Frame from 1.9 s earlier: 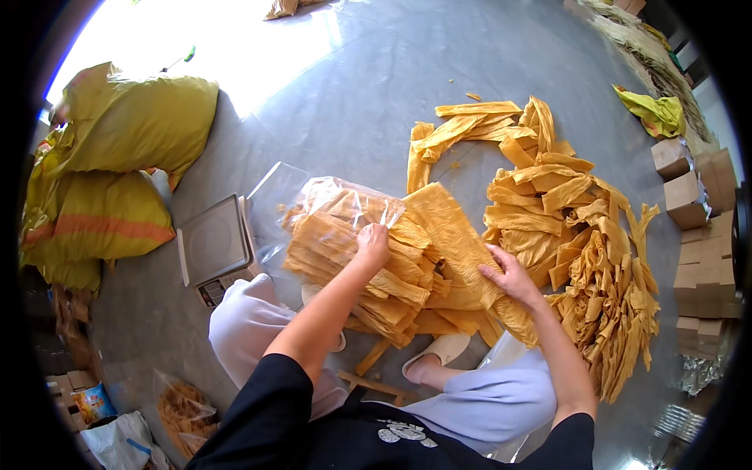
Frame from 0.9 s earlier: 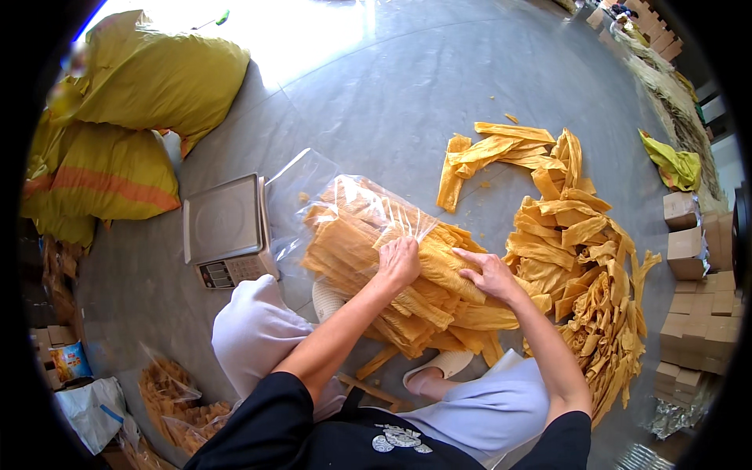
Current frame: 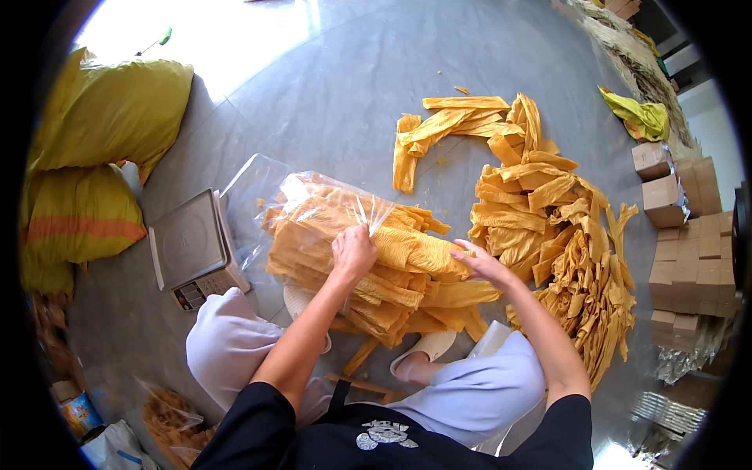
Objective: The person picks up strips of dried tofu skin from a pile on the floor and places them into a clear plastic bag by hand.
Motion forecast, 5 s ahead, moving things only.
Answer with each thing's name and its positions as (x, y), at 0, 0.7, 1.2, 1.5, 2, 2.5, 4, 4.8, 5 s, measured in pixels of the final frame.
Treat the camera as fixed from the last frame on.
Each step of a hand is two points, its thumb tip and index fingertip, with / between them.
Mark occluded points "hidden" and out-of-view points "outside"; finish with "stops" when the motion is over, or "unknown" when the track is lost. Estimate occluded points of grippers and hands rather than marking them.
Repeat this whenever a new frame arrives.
clear plastic bag of tofu skin: (338, 244) (342, 243) (345, 249) (343, 265) (194, 227) (187, 227) stops
wide folded tofu skin strip: (414, 250) (394, 241) hidden hidden hidden hidden hidden hidden hidden
loose bunch of tofu skin strips: (452, 303) (452, 303) (452, 303) (452, 303) (452, 303) (452, 303) (426, 272) (429, 256) (429, 256)
left hand: (368, 238)/(364, 238) (363, 264)/(352, 255) (347, 247)/(343, 252) (282, 212)/(276, 217) (132, 195)/(130, 206) (151, 228)/(150, 227) (416, 302)/(402, 291) (363, 310)/(346, 290) (364, 308)/(350, 290)
right hand: (453, 250)/(456, 245) (459, 246)/(467, 231) (509, 291)/(517, 274) (520, 274)/(526, 258) (502, 261)/(505, 243) (508, 255)/(514, 235) (472, 335)/(479, 322) (505, 229)/(517, 246) (497, 231)/(523, 254)

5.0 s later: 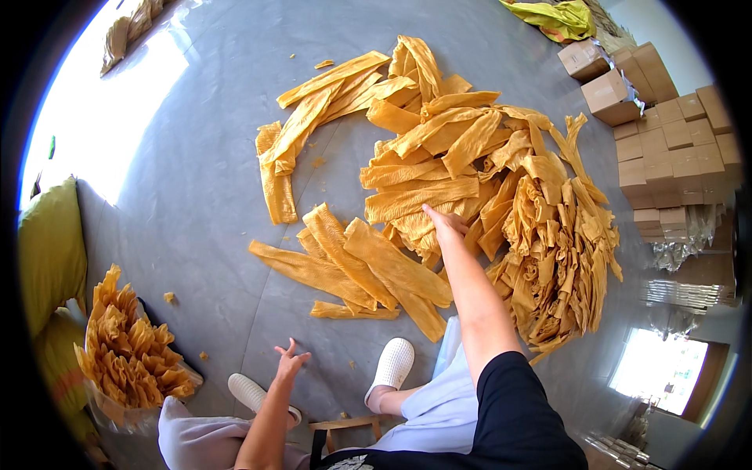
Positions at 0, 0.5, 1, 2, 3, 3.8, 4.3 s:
bundle of folded tofu skin strips: (417, 221) (411, 249) (424, 301) outside outside outside outside
left hand: (310, 354)/(292, 337) (312, 351)/(293, 337) (308, 326)/(267, 307) outside/(146, 451) outside/(291, 448) outside/(263, 449) outside/(188, 448)
right hand: (423, 210)/(465, 221) (419, 251)/(428, 248) (428, 299)/(433, 279) outside (330, 463)/(320, 441) (311, 469)/(301, 435) outside/(253, 455)

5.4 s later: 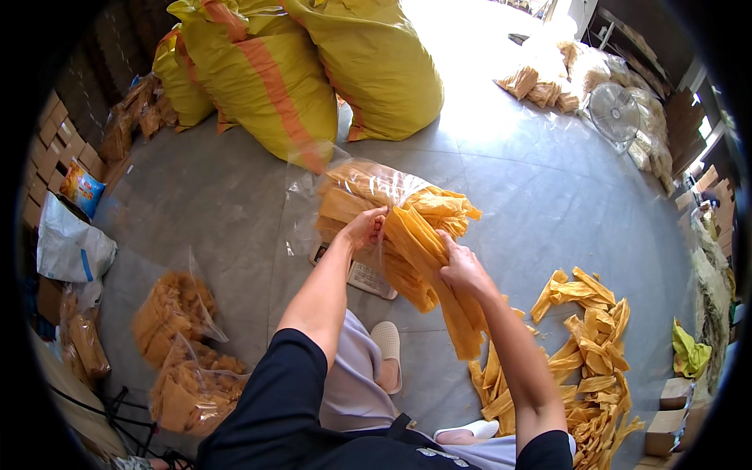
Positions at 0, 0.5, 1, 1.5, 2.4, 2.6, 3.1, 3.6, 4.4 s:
clear plastic bag of tofu skin: (382, 217) (381, 220) (381, 219) (382, 218) (384, 215) (381, 218) (382, 221) (387, 222) (392, 235)
bundle of folded tofu skin strips: (437, 268) (435, 274) (439, 274) (441, 271) (440, 267) (434, 268) (427, 266) (419, 246) (406, 254)
left hand: (387, 214)/(388, 223) (395, 225)/(386, 230) (388, 226)/(384, 226) (386, 220)/(383, 224) (387, 228)/(385, 231) (387, 231)/(385, 234) (387, 232)/(387, 235) (390, 232)/(390, 233) (377, 179)/(362, 193)
right hand: (442, 272)/(442, 231) (439, 263)/(440, 245) (424, 255)/(427, 237) (424, 259)/(426, 237) (426, 259)/(428, 235) (414, 252)/(414, 239) (448, 277)/(464, 258) (420, 252)/(426, 238) (485, 392)/(499, 383)

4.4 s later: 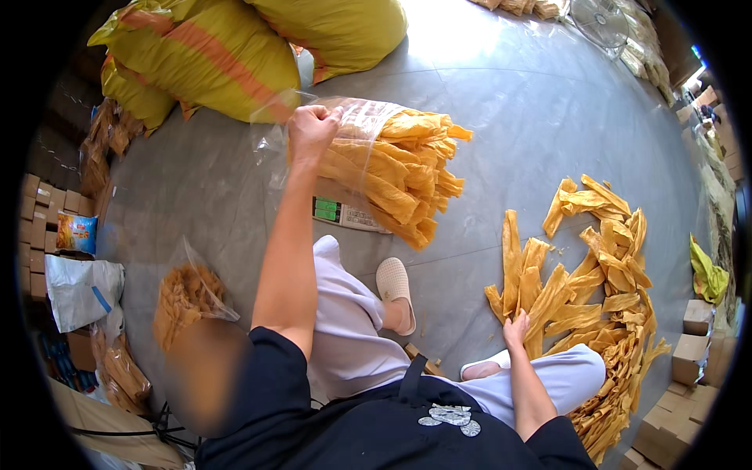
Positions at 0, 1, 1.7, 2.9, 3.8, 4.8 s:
flat tofu skin strip: (529, 294) (533, 294) (553, 257) (569, 208) (550, 199) (556, 201)
long tofu skin strip: hidden (578, 313) (578, 313) (617, 228) (571, 207) (576, 206)
left hand: (340, 110)/(327, 128) (415, 88)/(390, 101) (551, 267)/(582, 262) (562, 209)/(560, 196) (550, 201)/(554, 184) (557, 203)/(560, 187)
right hand: (508, 319)/(522, 307) (507, 318)/(531, 324) (563, 246)/(547, 236) (562, 286)/(583, 274) (551, 283)/(562, 284) (554, 297)/(555, 295)

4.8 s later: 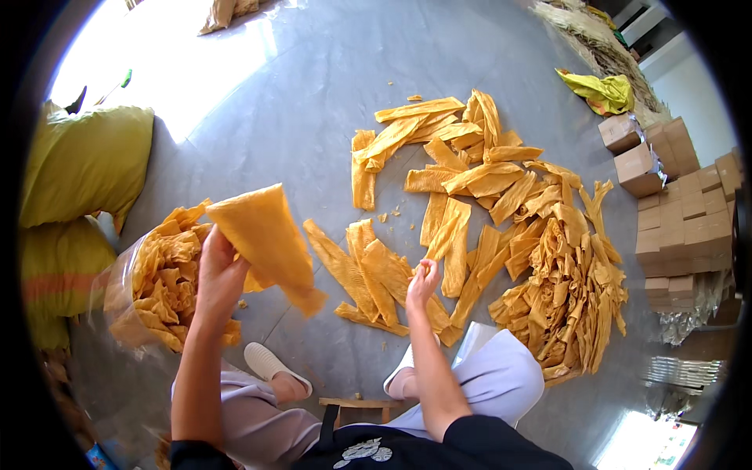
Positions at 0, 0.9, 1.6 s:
flat tofu skin strip: (259, 241) (218, 285) (256, 336)
long tofu skin strip: (268, 237) (205, 282) (242, 346)
narrow tofu skin strip: (447, 233) (230, 359) (218, 357)
left hand: (261, 243)/(255, 219) (205, 251)/(167, 227) (225, 310)/(207, 266)
right hand: (422, 266)/(422, 262) (347, 404)/(345, 404) (269, 370)/(262, 311)

